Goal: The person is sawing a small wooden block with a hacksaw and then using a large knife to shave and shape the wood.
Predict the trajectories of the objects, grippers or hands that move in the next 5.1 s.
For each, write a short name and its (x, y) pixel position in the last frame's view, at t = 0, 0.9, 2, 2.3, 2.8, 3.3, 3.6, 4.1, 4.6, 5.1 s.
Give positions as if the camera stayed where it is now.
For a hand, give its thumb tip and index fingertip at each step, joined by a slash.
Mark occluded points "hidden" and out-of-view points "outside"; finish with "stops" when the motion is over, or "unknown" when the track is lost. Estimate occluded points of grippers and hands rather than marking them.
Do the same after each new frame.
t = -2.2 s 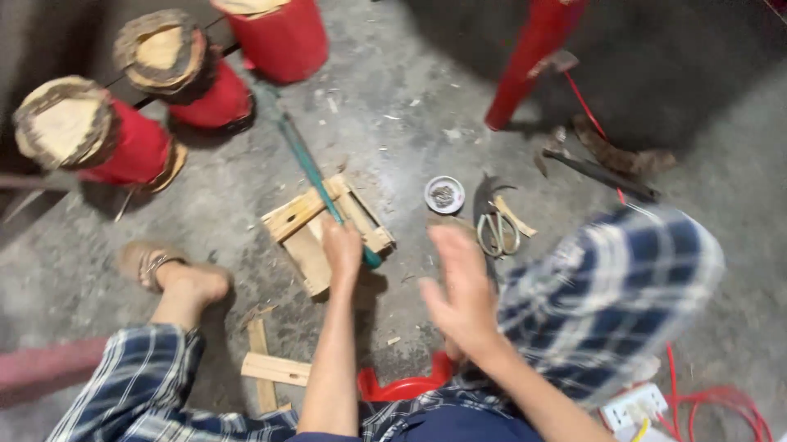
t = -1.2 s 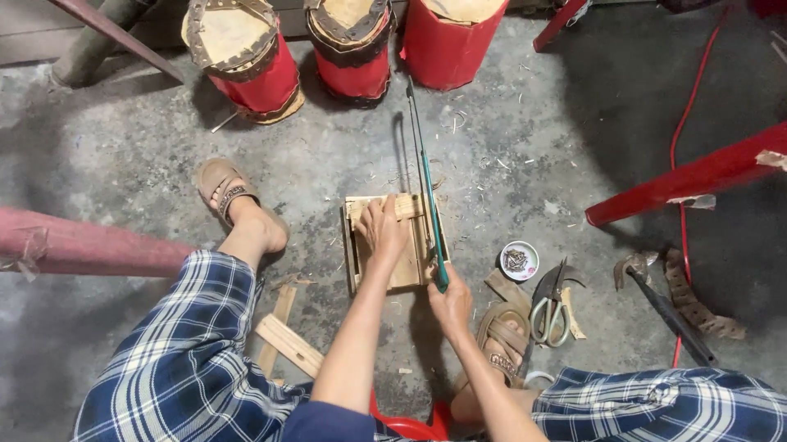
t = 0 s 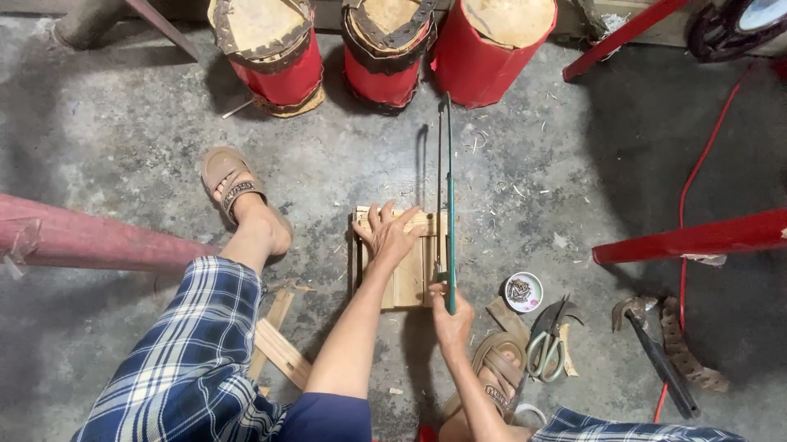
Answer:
teal hacksaw: (449, 206) (444, 188) (461, 194) (453, 194) (447, 179) (449, 192) (475, 201) (499, 222) (494, 234) (497, 238)
yellowish wooden block: (396, 225) (397, 223) (395, 226) (394, 226) (394, 226) (391, 224) (395, 225) (406, 229) (400, 241) (400, 241)
left hand: (418, 227)/(415, 209) (417, 226)/(416, 210) (421, 231)/(417, 210) (420, 230)/(416, 212) (417, 230)/(414, 214) (413, 227)/(411, 212) (413, 227)/(411, 211) (409, 229)/(404, 207) (333, 220)/(331, 196) (317, 295)/(317, 293)
right hand: (437, 299)/(431, 292) (435, 282)/(430, 280) (438, 285)/(430, 283) (436, 286)/(428, 282) (437, 273)/(431, 273) (440, 288)/(434, 287) (460, 289)/(456, 287) (474, 289)/(476, 288) (474, 292)/(494, 297) (487, 296)/(504, 294)

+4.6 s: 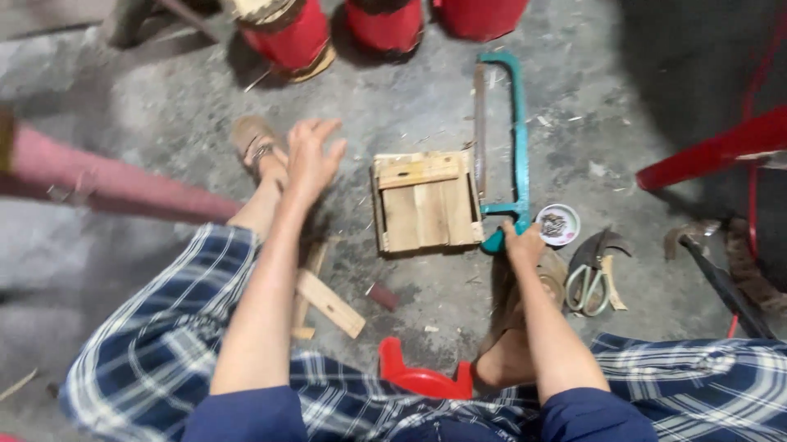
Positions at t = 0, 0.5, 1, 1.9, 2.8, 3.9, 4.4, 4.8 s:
yellowish wooden block: (418, 171) (418, 171) (418, 171) (421, 170) (439, 172) (416, 191) (353, 253) (347, 273)
folded maroon sandpaper: (382, 296) (382, 296) (382, 295) (459, 197) (465, 165) (475, 165) (487, 156) (482, 152)
left hand: (344, 146)/(340, 124) (348, 228)/(348, 227) (380, 295)/(375, 289) (408, 187)/(402, 160) (427, 177)/(436, 173) (416, 196)/(410, 185) (354, 261)/(345, 253) (359, 203)/(355, 183)
right hand: (507, 221)/(530, 226) (520, 223)/(538, 218) (494, 204)/(494, 197) (457, 196)/(455, 199) (477, 170)/(483, 171) (481, 160)/(482, 168) (492, 154)/(493, 164) (485, 150)/(487, 161)

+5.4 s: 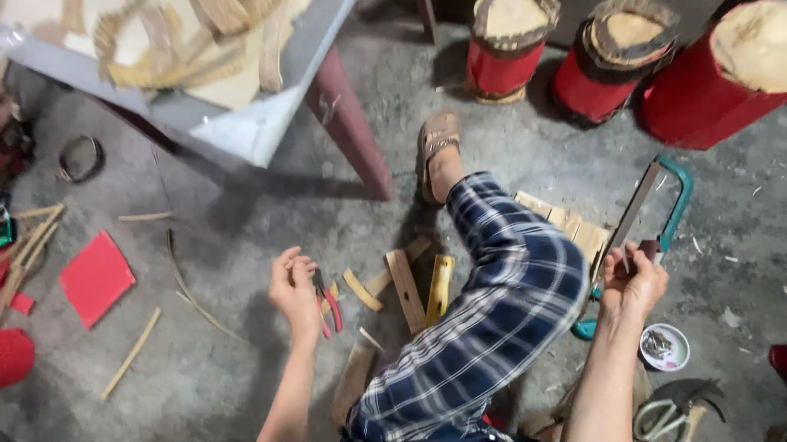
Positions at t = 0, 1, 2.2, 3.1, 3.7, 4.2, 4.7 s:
pale wooden block: (406, 291) (384, 265) (647, 251) (619, 258) (642, 261) (620, 246) (623, 248)
folded maroon sandpaper: (647, 252) (669, 267) (641, 252) (618, 248) (604, 260) (575, 262) (564, 275)
left hand: (303, 265)/(303, 252) (389, 277)/(376, 256) (585, 236)/(574, 207) (572, 246)/(571, 224) (583, 245)/(597, 248) (560, 239)/(574, 249) (562, 241)/(576, 248)
right hand: (641, 252)/(643, 250) (690, 264)/(668, 262) (641, 248)/(636, 240) (624, 242)/(627, 232) (623, 254)/(632, 240) (567, 263)/(575, 248) (566, 268)/(569, 251)

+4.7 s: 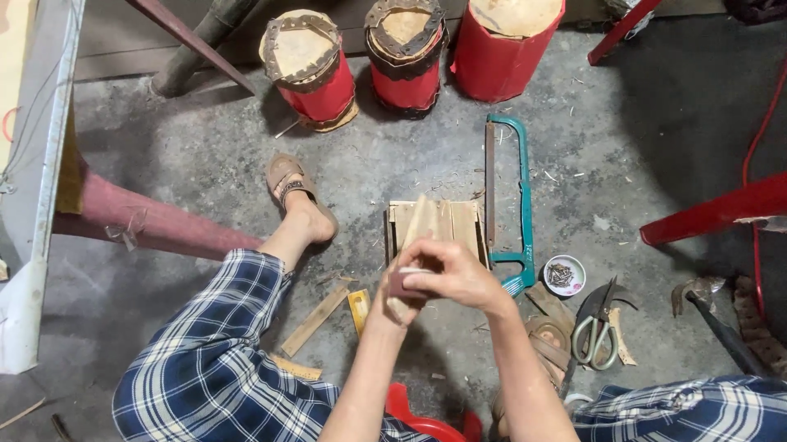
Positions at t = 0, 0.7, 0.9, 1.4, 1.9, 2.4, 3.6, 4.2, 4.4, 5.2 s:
pale wooden block: (413, 254) (425, 269) (425, 256) (433, 263) (456, 270) (442, 252) (436, 255) (435, 251) (438, 250) (416, 239)
folded maroon sandpaper: (409, 281) (454, 208) (486, 199) (491, 207) (488, 212) (473, 208) (477, 195) (472, 196) (489, 188) (417, 238)
left hand: (410, 242)/(427, 241) (412, 236)/(451, 243) (420, 238)/(443, 249) (421, 246)/(462, 246) (437, 259)/(470, 257) (422, 252)/(451, 236) (412, 240)/(454, 257) (414, 246)/(439, 232) (417, 246)/(440, 231) (393, 234)/(431, 248)
right hand: (409, 274)/(405, 258) (454, 220)/(453, 204) (484, 206)/(491, 190) (495, 209)/(497, 200) (493, 209)/(496, 207) (467, 221)/(475, 206) (475, 204)/(480, 190) (472, 206)/(477, 187) (482, 202)/(491, 181) (427, 237)/(421, 214)

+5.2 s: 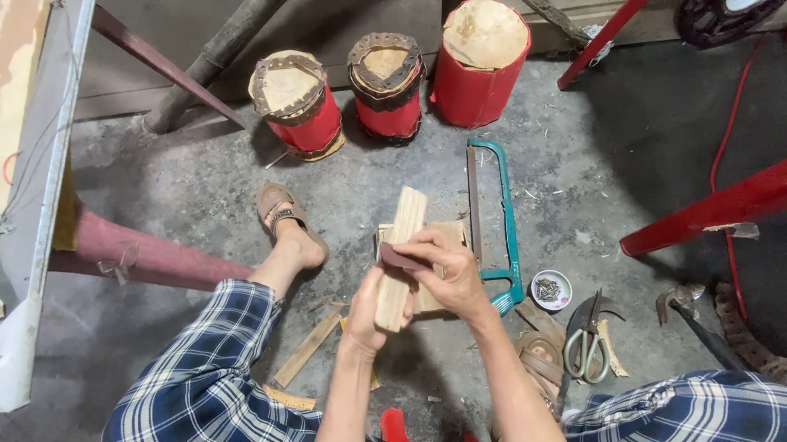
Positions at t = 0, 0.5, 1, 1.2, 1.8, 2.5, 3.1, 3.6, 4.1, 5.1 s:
pale wooden block: (401, 259) (410, 265) (409, 267) (426, 278) (418, 270) (404, 262) (389, 254) (384, 251) (401, 257) (400, 262)
folded maroon sandpaper: (401, 258) (415, 243) (424, 237) (498, 205) (467, 210) (430, 227) (401, 262) (391, 303) (389, 261) (449, 254)
left hand: (378, 255)/(416, 267) (389, 257)/(425, 280) (387, 256)/(424, 272) (400, 267)/(432, 274) (392, 260)/(426, 272) (381, 253)/(419, 264) (363, 248)/(396, 257) (364, 247)/(393, 258) (381, 249)/(411, 263) (382, 253)/(404, 260)
right hand: (411, 256)/(403, 235) (422, 246)/(413, 232) (431, 241)/(422, 228) (487, 213)/(493, 197) (465, 219)/(470, 205) (429, 240)/(432, 219) (415, 269)/(405, 254) (399, 295)/(390, 286) (397, 266)/(394, 255) (456, 257)/(457, 255)

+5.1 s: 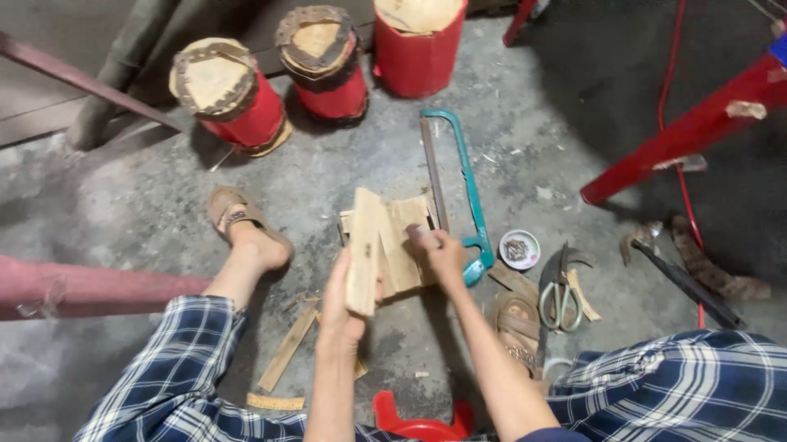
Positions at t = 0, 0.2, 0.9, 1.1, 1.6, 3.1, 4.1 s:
pale wooden block: (364, 252) (362, 244) (380, 239) (378, 242) (378, 245) (341, 252) (369, 254)
folded maroon sandpaper: (419, 235) (413, 264) stops
large scissors: (561, 296) (561, 296) (561, 296) (561, 296) (570, 293) (596, 323) (596, 323)
large curved knife: (546, 292) (546, 292) (546, 292) (546, 292) (546, 292) (578, 324) (505, 250)
left hand: (343, 245)/(369, 249) (338, 238)/(365, 244) (360, 238)/(382, 231) (358, 245)/(380, 236) (359, 246)/(381, 236) (316, 256)/(344, 246) (355, 274)/(360, 224)
right hand: (425, 237)/(427, 234) (490, 238)/(490, 238) (768, 242)/(769, 237) (592, 294)/(594, 295) (560, 311)/(571, 313) (564, 340)/(561, 353) (500, 256)/(488, 239)

